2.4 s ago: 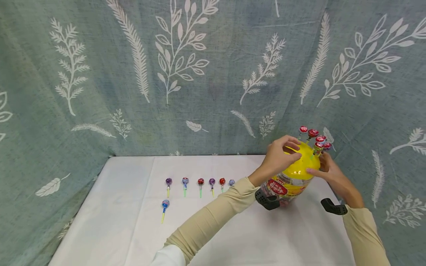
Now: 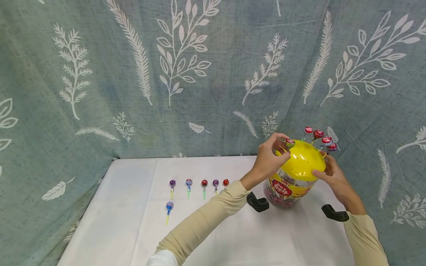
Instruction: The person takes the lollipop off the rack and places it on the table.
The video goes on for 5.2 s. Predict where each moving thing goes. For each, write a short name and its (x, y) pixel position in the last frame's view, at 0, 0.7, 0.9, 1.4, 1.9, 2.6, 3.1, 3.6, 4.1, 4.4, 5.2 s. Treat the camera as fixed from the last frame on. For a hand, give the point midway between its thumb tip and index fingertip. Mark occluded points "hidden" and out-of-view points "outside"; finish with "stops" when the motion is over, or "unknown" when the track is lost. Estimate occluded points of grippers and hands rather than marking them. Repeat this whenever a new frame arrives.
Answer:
green lollipop: (290, 144) (275, 157) (270, 159) (258, 167) (243, 170) (225, 178) (212, 183) (200, 187) (189, 195) (188, 199) (190, 208)
left hand: (281, 146) (265, 159) (260, 161) (248, 167) (235, 171) (217, 178) (204, 184) (193, 188) (183, 196) (181, 201) (180, 208)

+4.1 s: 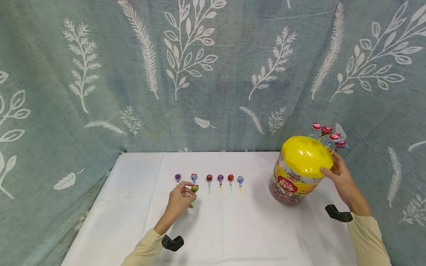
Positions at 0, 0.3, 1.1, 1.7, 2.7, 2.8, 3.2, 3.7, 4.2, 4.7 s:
green lollipop: (194, 189) (193, 194) (195, 203) stops
left hand: (188, 190) (186, 195) (185, 202) (204, 178) (248, 143) (251, 141) (266, 133) (290, 128) (305, 126) (307, 123)

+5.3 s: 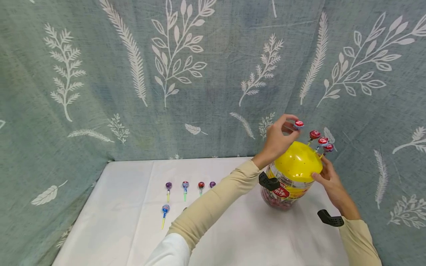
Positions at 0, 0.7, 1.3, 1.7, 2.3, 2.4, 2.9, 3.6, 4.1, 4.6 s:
blue lollipop with green stick: (299, 125) (282, 138) (269, 154) (257, 166) (230, 181) (225, 184) (209, 191) (201, 203) (200, 215) (200, 215)
left hand: (291, 126) (274, 139) (261, 155) (250, 167) (223, 182) (218, 184) (204, 192) (195, 204) (193, 215) (194, 215)

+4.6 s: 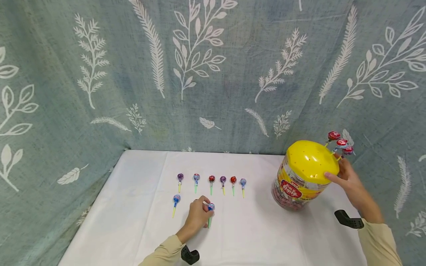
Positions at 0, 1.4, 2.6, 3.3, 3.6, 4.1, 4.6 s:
left hand: (204, 207) (232, 170) (278, 147) (311, 143) (320, 142) (330, 145) (333, 140)

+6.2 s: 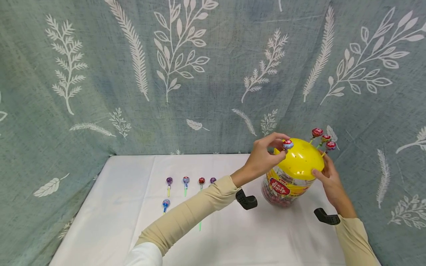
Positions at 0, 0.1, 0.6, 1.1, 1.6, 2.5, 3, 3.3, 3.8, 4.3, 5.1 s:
blue lollipop with yellow stick: (288, 144) (285, 146) (269, 158) (256, 169) (245, 176) (221, 191) (215, 197) (214, 204) (213, 210) stops
left hand: (279, 145) (276, 148) (261, 159) (249, 170) (238, 177) (214, 192) (208, 199) (207, 205) (207, 209) (208, 209) (219, 191)

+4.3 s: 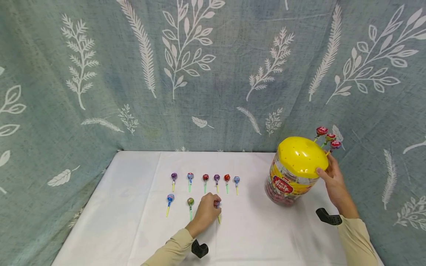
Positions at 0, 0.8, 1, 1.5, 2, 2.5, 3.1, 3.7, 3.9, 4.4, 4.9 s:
dark red lollipop: (322, 131) (322, 131) (322, 131) (322, 131) (322, 131) (322, 131) (322, 131) (323, 131) (322, 130) (320, 123) (312, 121)
left hand: (211, 205) (222, 187) (228, 176) (239, 159) (255, 147) (275, 138) (296, 130) (313, 130) (314, 131) (310, 123) (303, 121)

